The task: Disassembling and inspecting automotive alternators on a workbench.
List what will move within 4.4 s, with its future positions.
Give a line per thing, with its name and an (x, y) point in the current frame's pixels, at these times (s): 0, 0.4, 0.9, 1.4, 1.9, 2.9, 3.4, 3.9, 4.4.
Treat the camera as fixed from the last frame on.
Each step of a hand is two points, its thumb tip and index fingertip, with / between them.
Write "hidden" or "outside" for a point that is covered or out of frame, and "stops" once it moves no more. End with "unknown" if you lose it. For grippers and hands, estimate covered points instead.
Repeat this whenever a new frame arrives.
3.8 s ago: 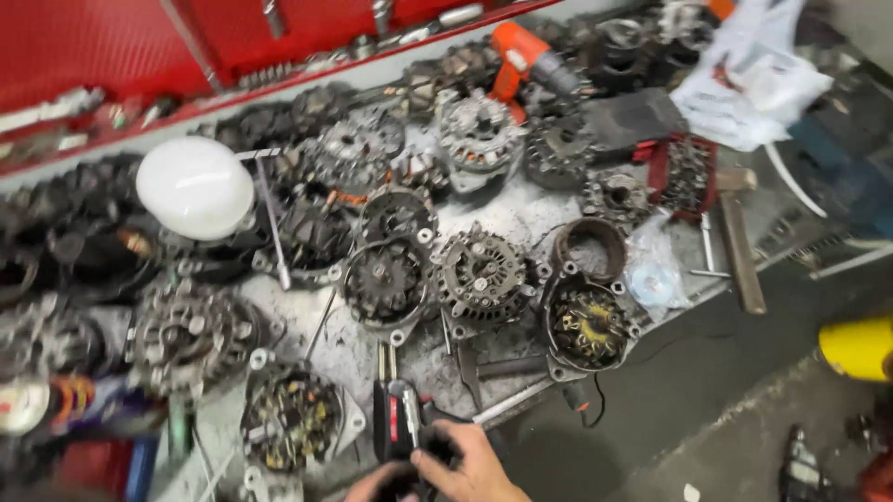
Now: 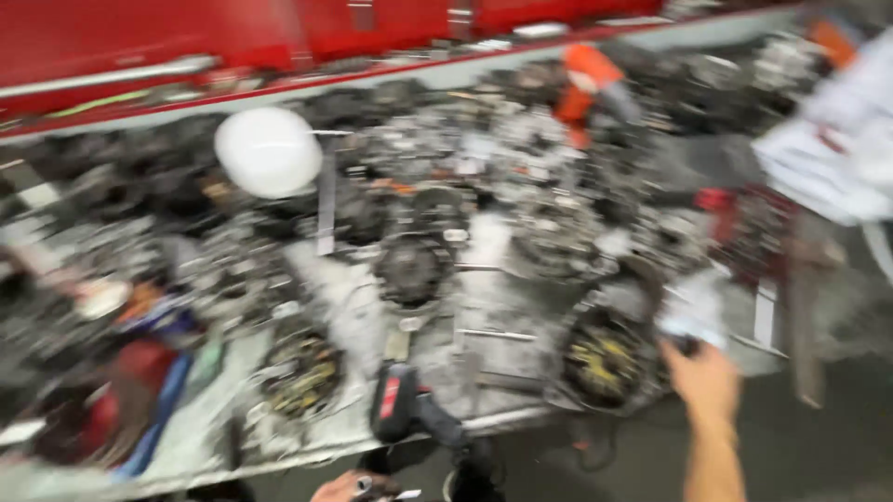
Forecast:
T-handle socket wrench: (377, 491) (204, 473) (189, 369) (234, 362) (247, 355) (244, 390) (245, 446) outside (222, 494)
small metal puller with sliding bar: hidden (292, 378) (292, 378) (292, 378) (295, 378) (303, 366) (320, 371) (324, 367) (325, 376)
short chrome socket: (684, 344) (547, 400) (298, 392) (301, 389) (293, 385) (247, 394) (269, 391) (288, 388) hidden
open alternator with exposed rectifier: (299, 374) (299, 374) (299, 374) (299, 374) (303, 363) (308, 368) stops
left hand: (365, 479)/(386, 491) (209, 484)/(235, 482) (222, 407)/(222, 376) (235, 435)/(255, 366) (268, 420)/(262, 360) (269, 397)/(269, 363) (282, 423)/(276, 371) (294, 414)/(289, 369) (287, 447)/(286, 400)
right hand: (665, 346)/(689, 352) (541, 414)/(557, 389) (290, 419)/(312, 400) (292, 413)/(312, 412) (290, 408)/(306, 408) (206, 420)/(214, 397) (214, 447)/(247, 421) (230, 495)/(215, 489) (216, 489)/(215, 487)

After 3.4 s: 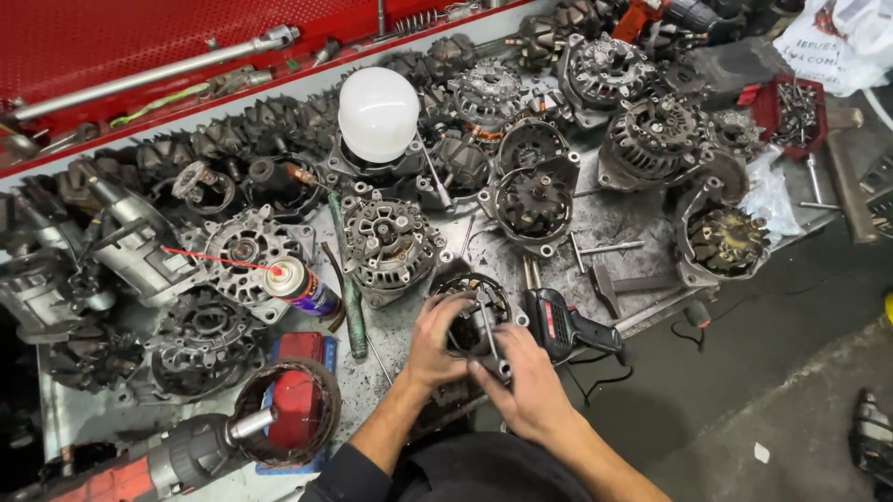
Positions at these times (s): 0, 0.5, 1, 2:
T-handle socket wrench: (500, 363) (506, 416) (547, 382) (675, 395)
small metal puller with sliding bar: (484, 310) (483, 307) (494, 311) (456, 339)
left hand: (486, 355)/(474, 304) (495, 343)/(477, 304) (509, 369)/(490, 329) (498, 357)/(481, 332)
right hand: (474, 369)/(484, 345) (490, 417)/(490, 407) (535, 383)/(538, 378) (673, 382)/(672, 373)

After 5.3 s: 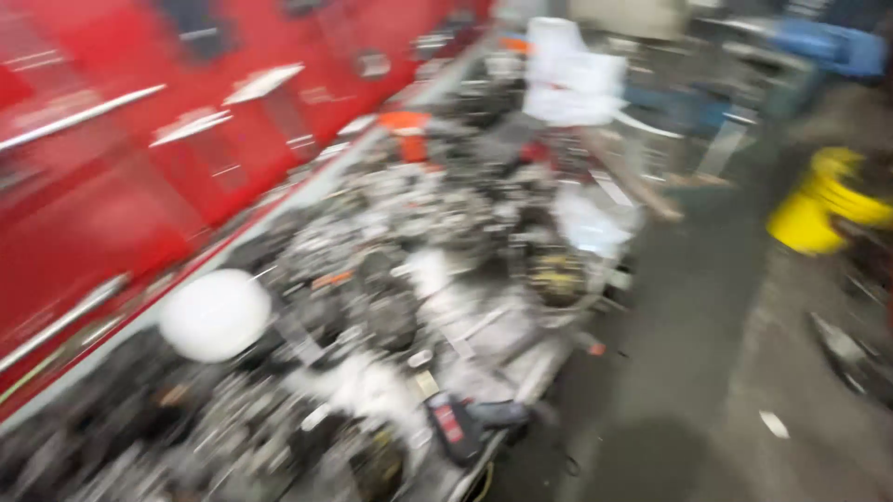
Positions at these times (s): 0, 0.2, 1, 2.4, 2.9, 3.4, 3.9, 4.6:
T-handle socket wrench: hidden outside (463, 357) (566, 469) (586, 411) (482, 322) (477, 318) (484, 335)
small metal puller with sliding bar: hidden (439, 402) (414, 345) (386, 371) (375, 369) (404, 354) (413, 352) (425, 359)
short chrome socket: hidden hidden (423, 355) (417, 381) (402, 378) (410, 370) (415, 367) (418, 372)
open alternator with exposed rectifier: (366, 460) (366, 460) (426, 346) (434, 367) (419, 364) stops

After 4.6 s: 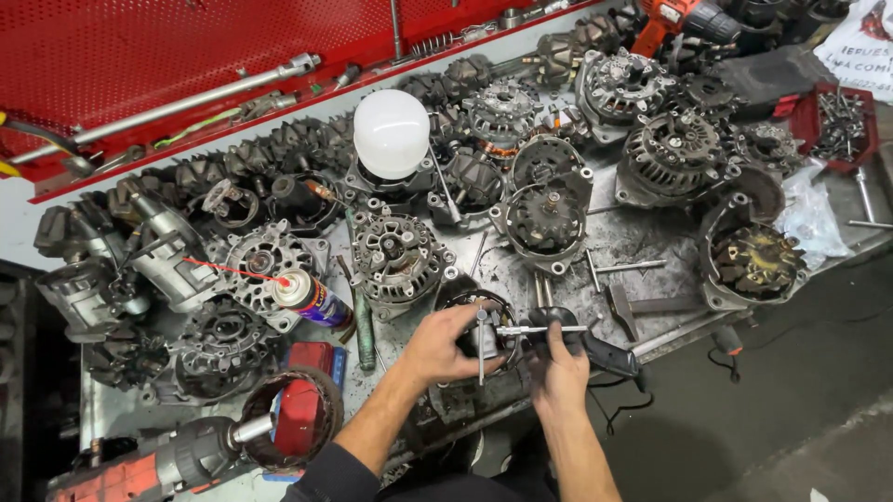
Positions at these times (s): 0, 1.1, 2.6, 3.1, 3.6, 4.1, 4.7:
T-handle socket wrench: (541, 329) (547, 327) (539, 309) (545, 311) (543, 315) (544, 315) (600, 326)
small metal puller with sliding bar: (483, 332) (479, 323) (474, 321) (480, 322) (474, 317) stops
right hand: (554, 326)/(555, 322) (554, 323)/(555, 316) (546, 300)/(550, 301) (555, 312)/(552, 305) (556, 313)/(557, 302) (557, 319)/(558, 313) (610, 318)/(618, 320)

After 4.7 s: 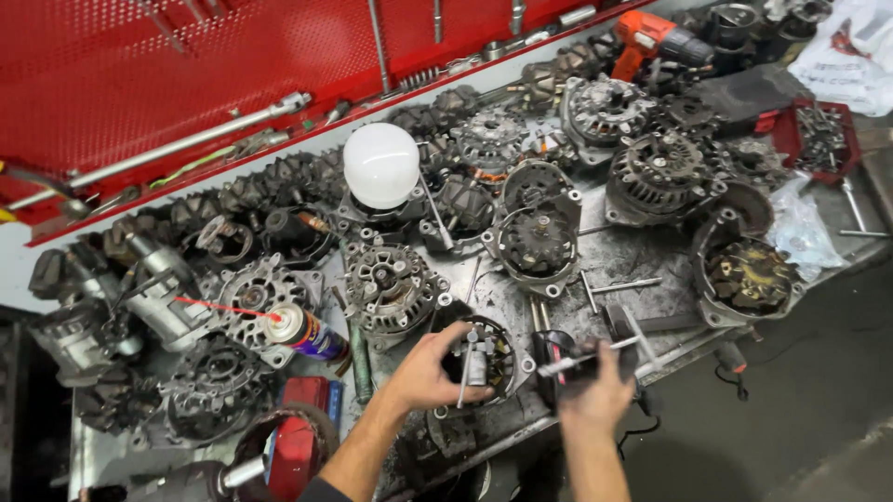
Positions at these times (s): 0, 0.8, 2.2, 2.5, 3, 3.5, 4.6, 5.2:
T-handle socket wrench: (592, 356) (594, 343) (538, 344) (542, 344) (535, 347) (544, 354) (543, 349) (535, 353)
open alternator with exposed rectifier: (477, 358) (475, 363) (476, 357) (474, 347) (475, 339) (478, 352) (475, 362) (478, 363)
left hand: (483, 397)/(476, 329) (486, 405)/(484, 337) (478, 393)/(479, 329) (477, 386)/(475, 323) (477, 383)/(481, 329) (478, 395)/(482, 335) (481, 406)/(476, 352) (483, 403)/(478, 353)
right hand: (600, 348)/(610, 349) (581, 360)/(619, 310) (581, 341)/(586, 329) (575, 375)/(589, 333) (577, 350)/(576, 352) (582, 395)/(585, 351) (585, 366)/(581, 344) (566, 356)/(564, 358)

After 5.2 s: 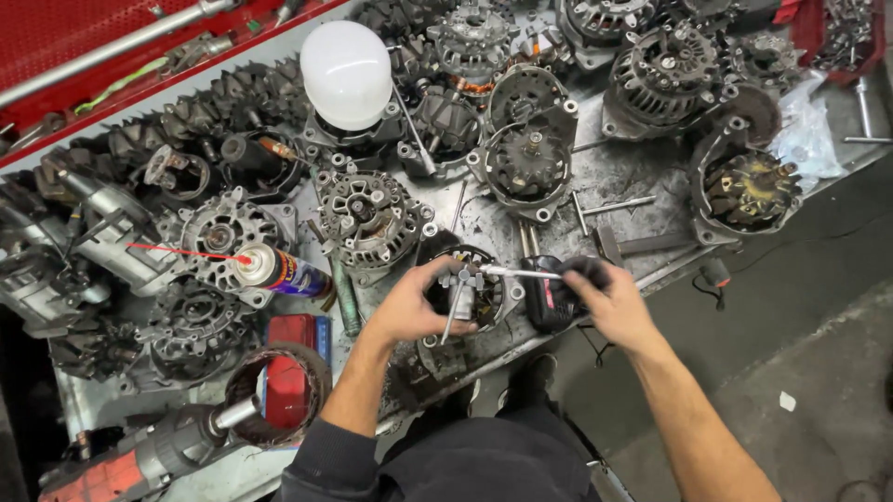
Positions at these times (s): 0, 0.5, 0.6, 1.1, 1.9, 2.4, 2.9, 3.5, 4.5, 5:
right hand: (561, 276)/(558, 278) (566, 290)/(559, 286) (563, 295)/(550, 287) (569, 278)/(564, 261) (568, 259)/(574, 279) (547, 316)/(559, 243) (559, 296)/(578, 280) (555, 271)/(544, 275) (583, 259)/(562, 284) (563, 300)/(562, 260)

